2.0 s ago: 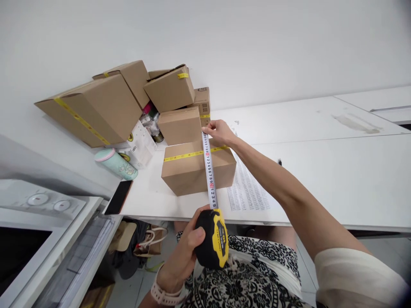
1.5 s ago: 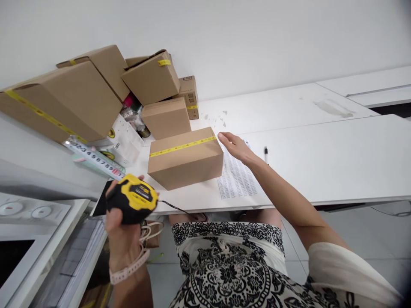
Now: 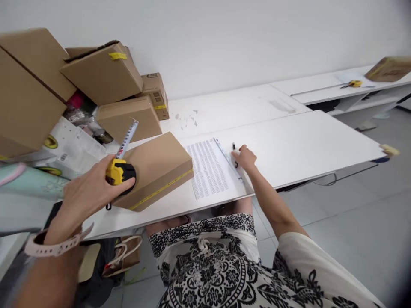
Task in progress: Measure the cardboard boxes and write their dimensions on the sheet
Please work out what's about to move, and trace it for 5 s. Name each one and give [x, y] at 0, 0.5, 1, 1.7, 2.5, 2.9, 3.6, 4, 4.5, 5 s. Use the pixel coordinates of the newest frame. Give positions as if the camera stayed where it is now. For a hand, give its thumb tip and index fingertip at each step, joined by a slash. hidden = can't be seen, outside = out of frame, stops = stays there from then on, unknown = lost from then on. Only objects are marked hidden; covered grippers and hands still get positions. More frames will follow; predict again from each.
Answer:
yellow and black tape measure: [120, 175] [129, 181] [115, 182] stops
pen with black cap: [234, 155] [245, 135] [223, 128] [217, 122] [215, 122] stops
left hand: [133, 181]/[115, 157] [171, 175]/[158, 154] [223, 155]/[215, 146] [223, 154]/[215, 147] unknown
right hand: [235, 152]/[240, 150] [238, 137]/[238, 135] [212, 133]/[212, 135] [214, 135]/[217, 137] stops

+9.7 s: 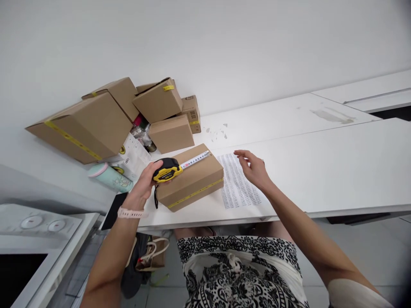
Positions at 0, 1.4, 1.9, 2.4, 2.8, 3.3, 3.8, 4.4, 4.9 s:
yellow and black tape measure: [167, 170] [136, 190] [136, 193] [135, 190] [128, 193] [125, 196] [124, 197] [130, 220] [219, 236]
left hand: [162, 162]/[166, 163] [127, 181]/[133, 184] [124, 186]/[131, 189] [124, 183]/[129, 187] [118, 186]/[124, 189] [110, 190]/[118, 193] [111, 190]/[119, 193] [108, 222]/[126, 204] [190, 247]/[200, 217]
right hand: [241, 158]/[235, 154] [203, 159]/[203, 154] [201, 157]/[201, 159] [204, 158]/[201, 155] [199, 161]/[196, 158] [198, 162]/[195, 159] [198, 162]/[195, 159] [197, 146]/[200, 149] [170, 154]/[174, 158]

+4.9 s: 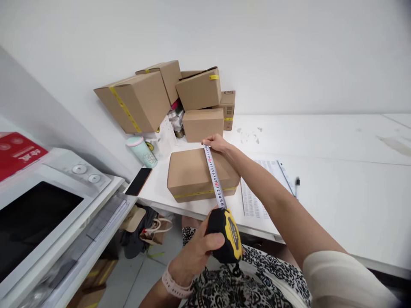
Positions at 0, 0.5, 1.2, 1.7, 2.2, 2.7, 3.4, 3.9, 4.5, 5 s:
cardboard box with yellow tape: [202, 175] [202, 175] [202, 175] [202, 175] [216, 177] [218, 172] stops
yellow and black tape measure: [224, 235] [218, 244] [219, 246] [214, 243] [209, 239] [202, 235] [228, 248] [233, 259] [230, 261] [228, 256]
left hand: [223, 237]/[231, 212] [210, 240]/[220, 217] [215, 242]/[224, 217] unknown
right hand: [203, 142]/[205, 147] [201, 149]/[204, 152] [201, 149]/[203, 152] [250, 145]/[240, 149] [250, 172]/[250, 158] [242, 145]/[240, 138] [222, 141]/[222, 145] [220, 145]/[224, 148] [220, 145]/[225, 147] [227, 140]/[230, 144]

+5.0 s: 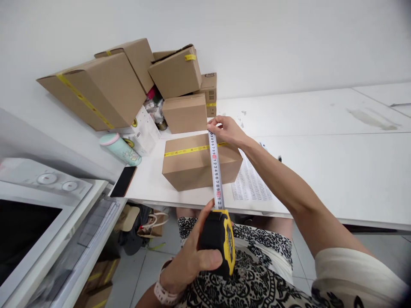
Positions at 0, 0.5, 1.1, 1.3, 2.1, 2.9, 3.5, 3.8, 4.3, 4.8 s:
yellow and black tape measure: [217, 242] [171, 179] [181, 152] [181, 153] [181, 146] [181, 146] [181, 146] [181, 146] [181, 146] hidden
pen with black cap: [280, 159] [280, 159] [283, 167] [284, 167] [291, 136] [283, 123] [278, 125] stops
left hand: [219, 257]/[216, 201] [190, 195]/[162, 148] [193, 155]/[186, 136] [194, 154]/[186, 136] [240, 167]/[249, 150] [269, 160]/[263, 151] [270, 159]/[263, 150] unknown
right hand: [207, 128]/[211, 132] [248, 156]/[242, 156] [283, 164]/[288, 164] [279, 163]/[283, 159] [271, 131]/[266, 134] [263, 137]/[266, 140] stops

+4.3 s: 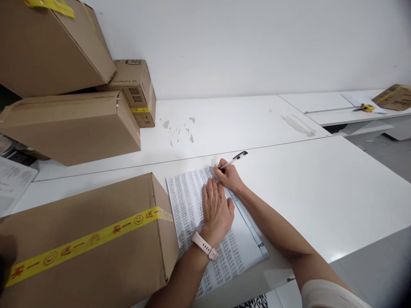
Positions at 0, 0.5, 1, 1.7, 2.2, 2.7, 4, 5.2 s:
pen with black cap: [233, 160] [234, 160] [234, 160] [234, 160] [234, 160] [234, 160] [235, 159] [251, 196]
right hand: [215, 168]/[220, 172] [215, 166]/[221, 171] [216, 167]/[221, 171] [216, 167]/[221, 171] [217, 167]/[221, 171] [216, 167]/[222, 170] [218, 166]/[223, 170] [236, 176]/[230, 170]

